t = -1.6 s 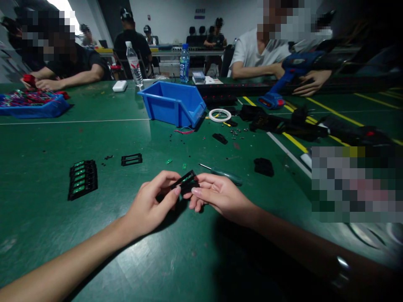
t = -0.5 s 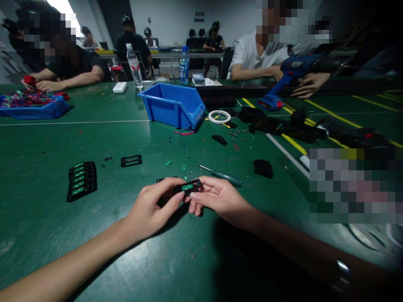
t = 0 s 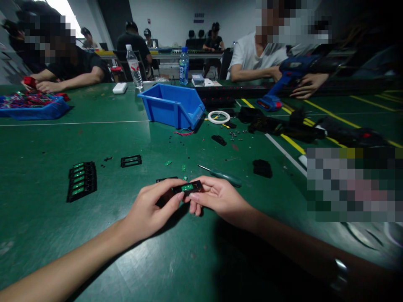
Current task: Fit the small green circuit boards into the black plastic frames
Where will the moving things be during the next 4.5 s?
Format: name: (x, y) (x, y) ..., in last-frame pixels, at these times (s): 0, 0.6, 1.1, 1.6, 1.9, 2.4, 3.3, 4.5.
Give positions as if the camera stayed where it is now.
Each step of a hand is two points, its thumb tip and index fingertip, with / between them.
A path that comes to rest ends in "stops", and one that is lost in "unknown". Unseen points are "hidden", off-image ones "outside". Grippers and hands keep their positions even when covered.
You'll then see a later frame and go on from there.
right hand: (188, 197)/(187, 194) (188, 198)/(186, 193) (188, 198)/(186, 192) (189, 197)/(186, 190) (190, 196)/(187, 191) (191, 194)/(188, 189) (190, 193)/(188, 185) (188, 197)/(185, 187)

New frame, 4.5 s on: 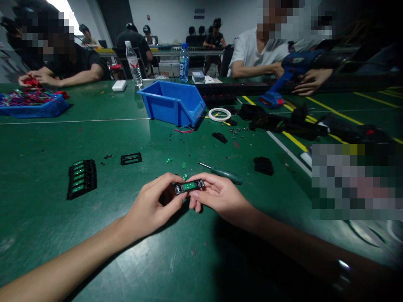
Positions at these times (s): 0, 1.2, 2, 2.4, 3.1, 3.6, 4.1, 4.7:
right hand: (188, 194)/(185, 185) (189, 195)/(185, 186) (190, 195)/(186, 185) (190, 195)/(185, 184) (191, 195)/(185, 184) (197, 180)/(187, 183) stops

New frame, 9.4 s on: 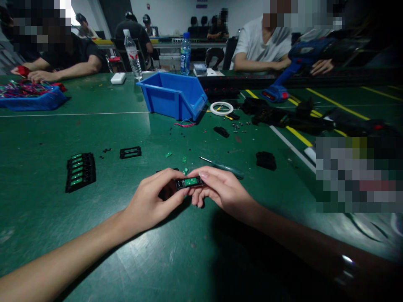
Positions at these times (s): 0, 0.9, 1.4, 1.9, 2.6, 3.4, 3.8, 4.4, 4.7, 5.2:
black plastic frame: (190, 181) (190, 181) (190, 181) (190, 181) (191, 179) (187, 173) stops
left hand: (186, 192)/(188, 181) (186, 192)/(188, 181) (187, 193)/(189, 181) (186, 191)/(189, 180) (185, 190)/(187, 178) (180, 183)/(182, 175) (183, 186)/(182, 176) (184, 187)/(184, 170) (185, 189)/(188, 173) (186, 189)/(189, 175)
right hand: (198, 173)/(187, 178) (198, 174)/(188, 178) (197, 174)/(188, 177) (198, 174)/(188, 176) (198, 174)/(188, 175) (189, 185)/(188, 181) stops

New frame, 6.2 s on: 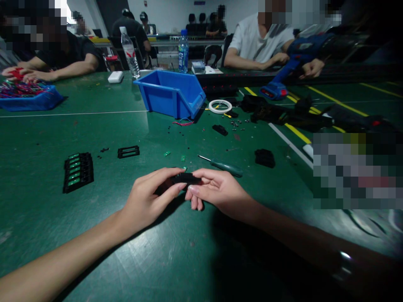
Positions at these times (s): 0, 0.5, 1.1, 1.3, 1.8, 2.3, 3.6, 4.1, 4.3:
left hand: (183, 187)/(184, 173) (183, 187)/(184, 172) (182, 187)/(184, 173) (182, 188)/(183, 174) (181, 188)/(182, 174) (180, 187)/(171, 178) (179, 190)/(177, 181) (173, 179)/(175, 177) (175, 176)/(176, 174)
right hand: (187, 188)/(186, 187) (187, 187)/(184, 187) (186, 187)/(184, 191) (187, 187)/(184, 191) (186, 187)/(187, 196) (186, 187)/(187, 196) (187, 187)/(185, 182) (188, 188)/(187, 178) (187, 188)/(187, 178)

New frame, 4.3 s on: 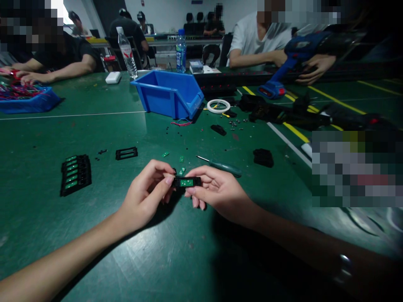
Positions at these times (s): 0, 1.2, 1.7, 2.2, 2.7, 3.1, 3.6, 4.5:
left hand: (172, 178)/(173, 175) (172, 172)/(173, 193) (173, 173)/(171, 189) (172, 172)/(173, 186) (173, 172)/(173, 183) (173, 171)/(170, 185) (172, 171)/(170, 186) (172, 172)/(174, 192)
right hand: (185, 189)/(185, 180) (191, 176)/(189, 184) (192, 176)/(191, 186) (192, 173)/(191, 183) stops

